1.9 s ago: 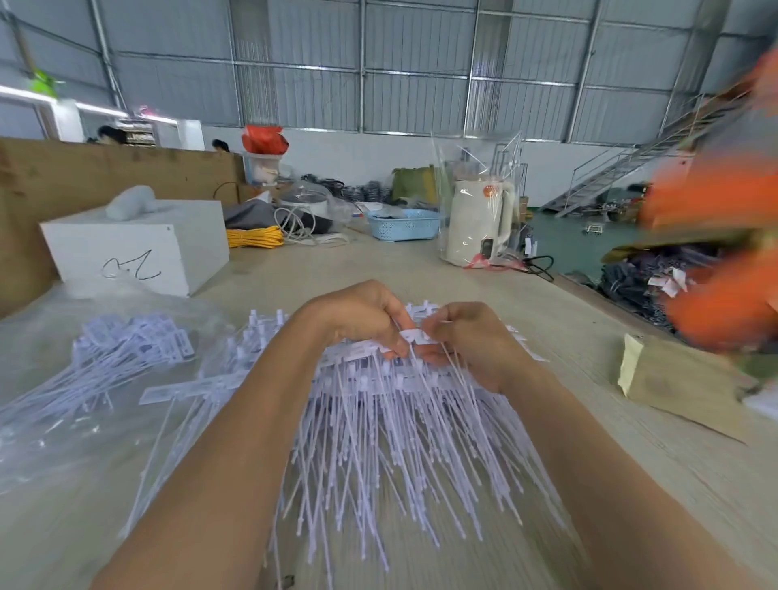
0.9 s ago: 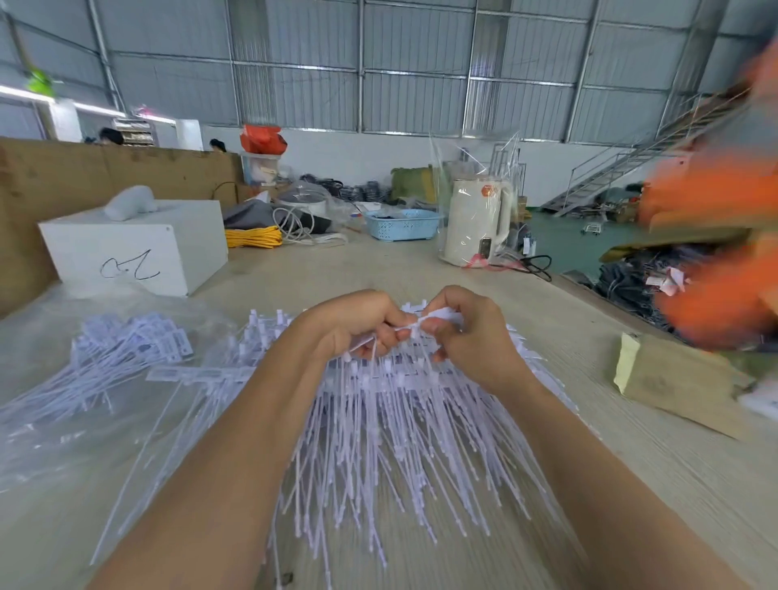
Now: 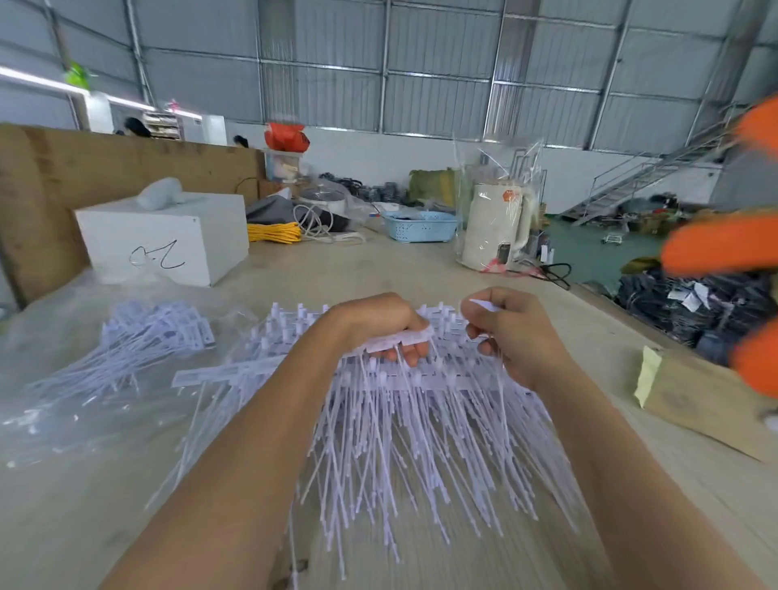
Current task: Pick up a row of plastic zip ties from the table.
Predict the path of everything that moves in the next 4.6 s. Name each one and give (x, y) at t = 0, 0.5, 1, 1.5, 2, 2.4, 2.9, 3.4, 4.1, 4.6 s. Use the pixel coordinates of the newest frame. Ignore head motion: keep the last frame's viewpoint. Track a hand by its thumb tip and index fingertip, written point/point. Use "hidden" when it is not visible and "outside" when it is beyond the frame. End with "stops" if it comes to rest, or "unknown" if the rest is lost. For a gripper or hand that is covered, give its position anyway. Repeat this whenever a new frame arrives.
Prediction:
row of white plastic zip ties: (371, 353) (360, 356) (363, 352) (357, 350) (379, 339) (368, 346) (409, 301) (405, 368) (427, 338) (428, 335)
left hand: (429, 327)/(423, 350) (378, 362)/(396, 337) (380, 354)/(389, 333) (392, 327)/(389, 346) (396, 320)/(388, 331) (393, 331)/(401, 350) (423, 285)/(419, 293) (417, 361)/(429, 355) (429, 315)/(424, 341) (420, 326)/(417, 335)
right hand: (461, 307)/(463, 311) (478, 277)/(477, 280) (401, 329)/(406, 330) (404, 326)/(400, 327) (409, 321)/(409, 319) (473, 292)/(470, 291) (486, 299)/(482, 300) (458, 323)/(463, 321) (439, 330)/(439, 325) (438, 324)/(437, 322)

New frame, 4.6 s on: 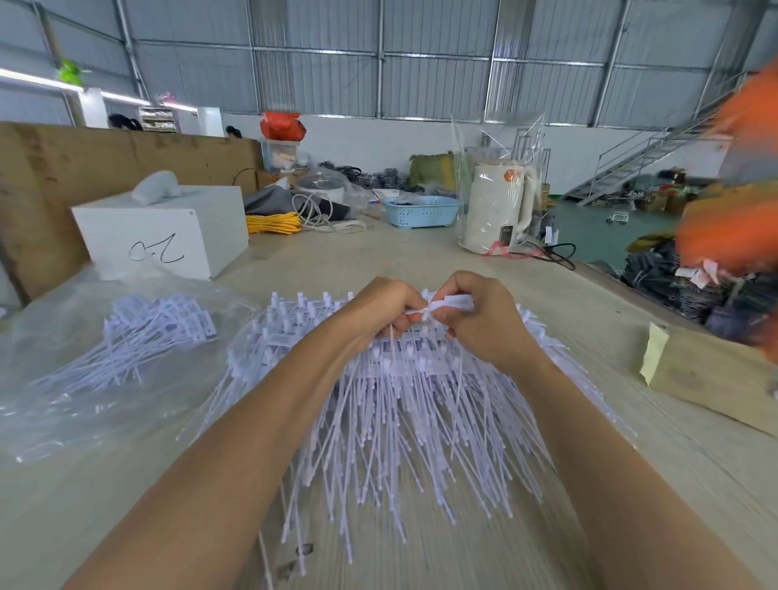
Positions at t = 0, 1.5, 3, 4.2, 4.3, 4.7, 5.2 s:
left hand: (420, 310)/(416, 319) (429, 325)/(427, 288) (403, 316)/(417, 328) (431, 320)/(423, 308) (435, 308)/(417, 313) (428, 287)/(414, 315) (415, 301)/(404, 301)
right hand: (438, 308)/(437, 306) (426, 310)/(433, 304) (552, 235)/(556, 229) (425, 303)/(434, 309) (430, 302)/(437, 303) (431, 300)/(440, 299) (430, 295)/(436, 292)

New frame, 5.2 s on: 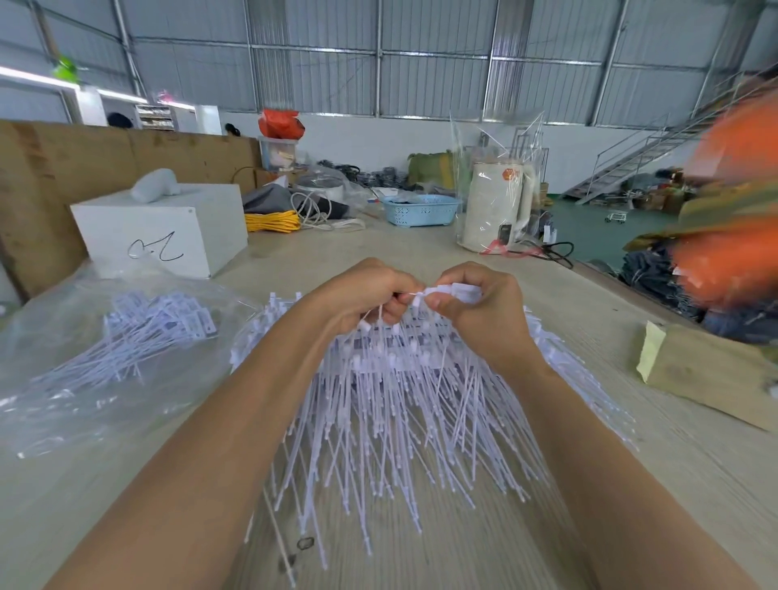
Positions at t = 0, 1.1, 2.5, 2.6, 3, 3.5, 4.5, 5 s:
row of white plastic zip ties: (432, 307) (442, 316) (438, 313) (436, 311) (436, 318) (502, 312) (564, 305) (442, 316)
left hand: (414, 299)/(403, 299) (410, 318)/(429, 298) (428, 287)/(417, 315) (427, 287)/(416, 314) (415, 303)/(402, 316) (418, 293)/(396, 302) (416, 277)/(409, 314) (401, 300)/(416, 309)
right hand: (429, 293)/(435, 290) (452, 276)/(453, 295) (430, 309)/(435, 312) (429, 308)/(435, 307) (423, 311)/(430, 315) (487, 276)/(490, 284) (572, 237)/(573, 265) (424, 315)/(442, 309)

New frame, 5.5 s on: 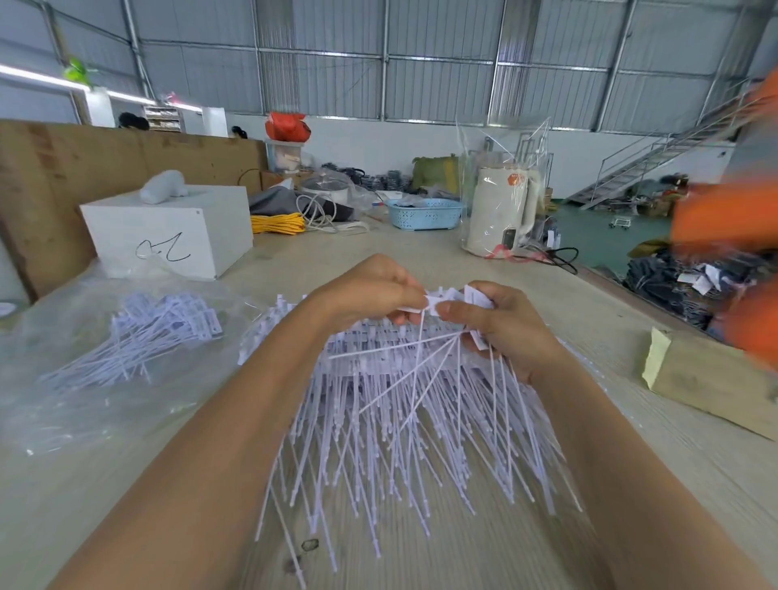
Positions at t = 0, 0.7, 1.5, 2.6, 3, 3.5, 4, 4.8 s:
row of white plastic zip ties: (450, 319) (454, 316) (449, 314) (513, 286) (478, 282) (471, 277) (457, 269) (428, 267)
left hand: (421, 304)/(425, 308) (433, 290)/(423, 296) (427, 302)/(421, 304) (445, 211)/(434, 240) (493, 276)/(454, 220) (507, 322)/(482, 252) (472, 229)/(494, 254) (449, 249)/(455, 241)
right hand: (437, 306)/(448, 313) (438, 304)/(470, 317) (434, 293)/(451, 306) (497, 250)/(517, 260) (461, 267)/(491, 276) (446, 237)/(449, 249) (434, 221)/(453, 223) (462, 168)/(461, 186)

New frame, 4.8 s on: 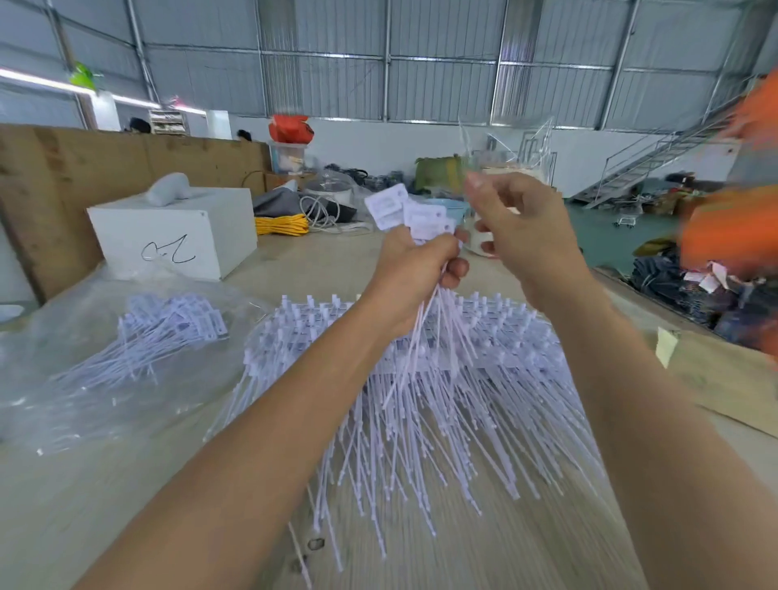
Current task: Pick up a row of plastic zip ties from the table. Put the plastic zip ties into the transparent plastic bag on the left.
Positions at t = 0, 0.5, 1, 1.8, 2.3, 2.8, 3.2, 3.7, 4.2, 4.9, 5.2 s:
row of white plastic zip ties: (432, 268) (446, 299) (445, 300) (414, 232) (324, 230) (133, 252) (118, 321) (143, 320) (151, 333) stops
left hand: (453, 250)/(458, 241) (488, 274)/(485, 260) (468, 272)/(468, 255) (456, 250)/(407, 212) (369, 234)/(365, 274) (170, 281)/(162, 323) (120, 328)/(96, 353) (180, 344)/(164, 324) (141, 321)/(132, 294) (444, 365)/(431, 326) (453, 349)/(431, 355)
right hand: (465, 168)/(464, 186) (403, 223)/(416, 244) (403, 220)/(411, 241) (393, 177)/(398, 171) (284, 177)/(296, 185) (167, 178)/(193, 220) (208, 333)/(204, 331) (253, 325)/(249, 304) (237, 314)/(240, 300) (497, 331)/(501, 331) (499, 340)/(517, 351)

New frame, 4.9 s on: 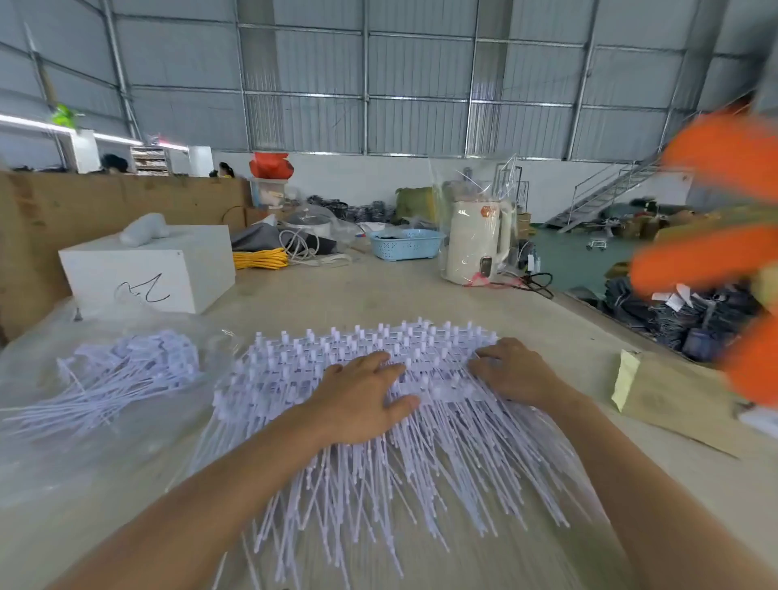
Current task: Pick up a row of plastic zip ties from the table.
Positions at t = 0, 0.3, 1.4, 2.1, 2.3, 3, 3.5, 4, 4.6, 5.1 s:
row of white plastic zip ties: (377, 408) (383, 409) (367, 260) (348, 380) (350, 382) (327, 385) (326, 387) (332, 392) stops
left hand: (416, 399)/(404, 358) (422, 383)/(404, 388) (384, 247)/(388, 243) (347, 382)/(347, 367) (363, 371)/(372, 351) (472, 355)/(462, 346) (478, 357)/(463, 348) (463, 343)/(459, 364) (467, 341)/(469, 350) (467, 332)/(470, 342)
right hand: (468, 361)/(474, 360) (470, 370)/(489, 380) (476, 327)/(495, 312) (476, 334)/(479, 337) (485, 358)/(479, 350) (473, 335)/(465, 348) (473, 330)/(473, 341) (479, 344)/(481, 353) (476, 336)/(478, 338) (487, 307)/(484, 309)

